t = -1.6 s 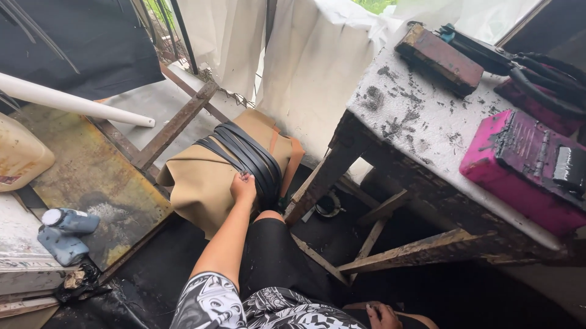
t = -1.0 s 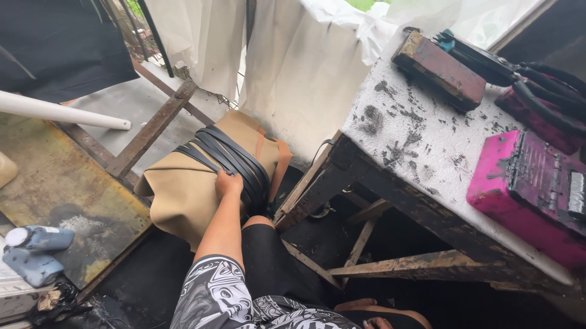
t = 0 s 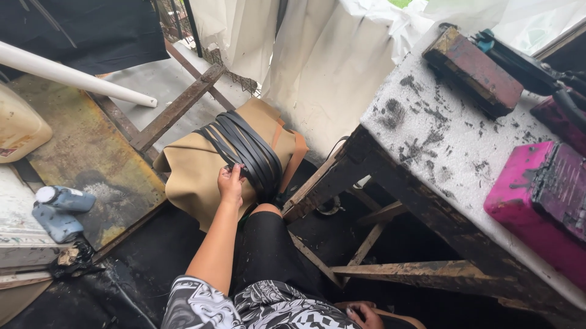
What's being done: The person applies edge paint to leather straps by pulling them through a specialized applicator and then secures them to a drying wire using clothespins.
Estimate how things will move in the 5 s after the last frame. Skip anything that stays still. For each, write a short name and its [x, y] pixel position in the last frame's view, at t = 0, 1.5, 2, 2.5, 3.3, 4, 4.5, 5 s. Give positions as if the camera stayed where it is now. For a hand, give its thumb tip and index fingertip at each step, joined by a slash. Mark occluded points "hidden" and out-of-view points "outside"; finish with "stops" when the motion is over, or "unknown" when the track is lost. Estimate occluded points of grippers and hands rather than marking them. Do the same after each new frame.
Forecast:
black leather strap: [233, 165] [298, 241] [291, 265] [394, 312] outside outside [422, 122] [483, 166]
left hand: [236, 164]/[234, 167] [224, 162]/[229, 156] [134, 169]/[132, 174] [293, 269]/[302, 256] outside [424, 322]/[434, 310] [351, 99]/[360, 73] [431, 138]/[445, 124]

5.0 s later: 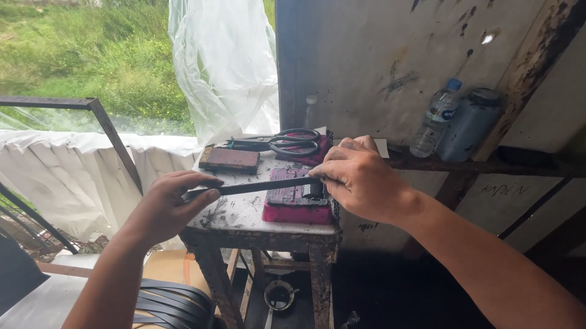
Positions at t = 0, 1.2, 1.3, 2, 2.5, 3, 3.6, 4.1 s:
black leather strap: [243, 188] [259, 183] [268, 183] [337, 190] [341, 179] [257, 180] [264, 180] [324, 180]
left hand: [217, 192]/[223, 181] [239, 180]/[242, 175] [253, 181]/[250, 179] [324, 189]/[317, 185] [330, 177]/[327, 176] [224, 181]/[226, 177] [239, 177]/[239, 176] [299, 179]/[296, 183]
right hand: [323, 177]/[314, 177] [327, 182]/[316, 180] [341, 185]/[328, 181] [414, 200]/[402, 191] [361, 178]/[348, 178] [337, 178]/[321, 175] [350, 180]/[336, 179] [415, 185]/[395, 181]

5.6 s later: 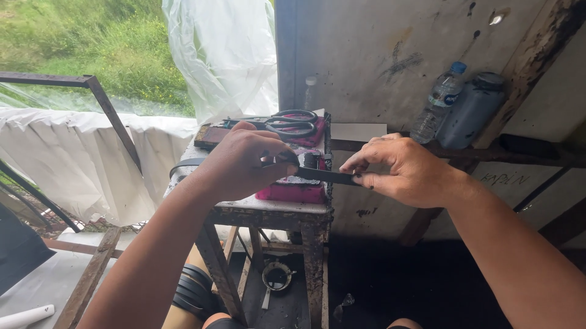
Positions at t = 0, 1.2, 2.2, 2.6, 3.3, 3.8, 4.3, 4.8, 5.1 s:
black leather strap: [313, 174] [278, 160] [332, 162] [340, 162] [260, 156] [277, 161] [323, 162] [339, 160] [344, 159]
left hand: [298, 169]/[296, 162] [247, 160]/[246, 157] [313, 157]/[307, 157] [325, 156]/[324, 152] [217, 157]/[221, 149] [239, 158]/[237, 157] [289, 160]/[288, 163] [311, 154]/[305, 154] [319, 152]/[317, 152]
right hand: [360, 177]/[347, 172] [360, 162]/[346, 158] [427, 175]/[407, 173] [397, 159]/[374, 161] [347, 160]/[331, 156] [364, 163]/[349, 160] [416, 172]/[397, 163] [438, 173]/[419, 166] [443, 171]/[417, 173]

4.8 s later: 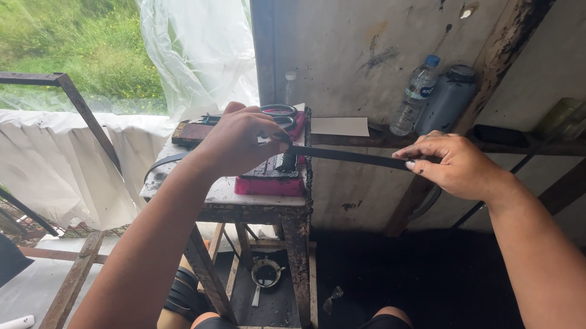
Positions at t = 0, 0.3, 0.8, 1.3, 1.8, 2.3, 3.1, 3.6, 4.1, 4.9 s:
black leather strap: [316, 153] [321, 151] [326, 157] [265, 151] [253, 153] [295, 155] [335, 157] [343, 154] [321, 155] [269, 153]
left hand: [288, 146]/[282, 147] [294, 145]/[294, 144] [308, 151]/[310, 146] [209, 152]/[215, 142] [200, 152]/[203, 148] [247, 155]/[244, 153] [297, 148]/[292, 148] [306, 144]/[305, 141] [269, 148]/[273, 140] [199, 152]/[202, 149]
right hand: [412, 162]/[394, 156] [416, 161]/[393, 164] [365, 155]/[349, 152] [334, 153]/[325, 149] [322, 152]/[311, 152] [368, 157]/[356, 154] [407, 170]/[394, 168] [389, 166]/[373, 173] [351, 158]/[339, 152] [316, 153]/[301, 151]

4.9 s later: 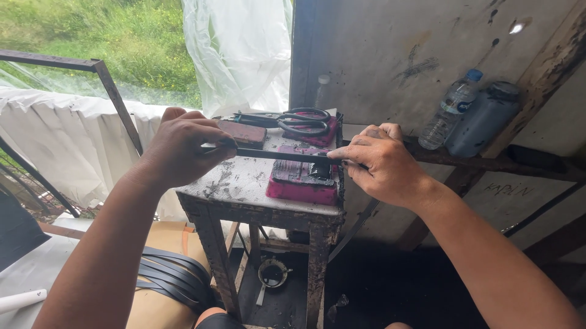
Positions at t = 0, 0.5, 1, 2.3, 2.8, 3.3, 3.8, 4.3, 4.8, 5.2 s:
black leather strap: [302, 157] [348, 163] [383, 168] [382, 168] [338, 159] [350, 164] [404, 173] [418, 179] [426, 192] [425, 190]
left hand: [232, 150]/[235, 148] [275, 155]/[273, 156] [323, 160]/[316, 161] [317, 155]/[317, 149] [243, 151]/[245, 149] [254, 156]/[253, 157] [312, 163]/[298, 167] [333, 150]/[317, 158] [346, 140]/[342, 142] [364, 139]/[360, 140]
right hand: [349, 162]/[334, 158] [390, 168]/[375, 163] [433, 180]/[418, 169] [396, 171]/[380, 160] [372, 163]/[356, 159] [382, 166]/[366, 162] [435, 182]/[420, 171] [438, 183]/[422, 177] [427, 188]/[413, 190] [424, 168]/[400, 168]

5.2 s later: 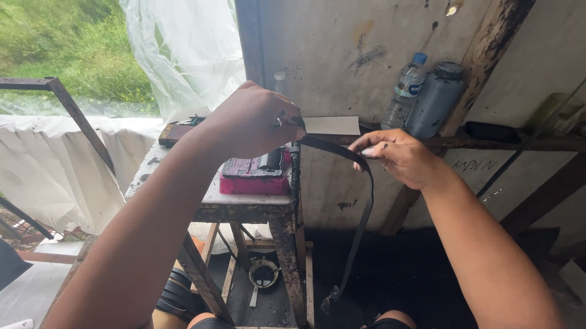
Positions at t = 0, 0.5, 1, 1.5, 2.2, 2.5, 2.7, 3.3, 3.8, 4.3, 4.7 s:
black leather strap: [368, 174] [327, 151] [291, 151] [285, 154] [354, 154] [368, 157] [376, 162] [387, 178] [374, 167] [308, 148] [288, 148]
left hand: [301, 131]/[300, 132] [238, 142]/[242, 139] [186, 150]/[182, 152] [189, 154]/[188, 156] [262, 154]/[258, 157] [275, 153]/[269, 153] [280, 146]/[266, 152] [298, 128]/[295, 128] [274, 132]/[274, 127] [194, 139]/[199, 142] [185, 143]/[186, 144]
right hand: [368, 153]/[348, 155] [343, 154]/[331, 146] [314, 151]/[301, 148] [310, 153]/[296, 153] [383, 159]/[367, 151] [392, 160]/[378, 152] [394, 163]/[381, 158] [388, 154]/[373, 164] [352, 146]/[340, 139] [327, 147]/[315, 143] [312, 148]/[299, 145]

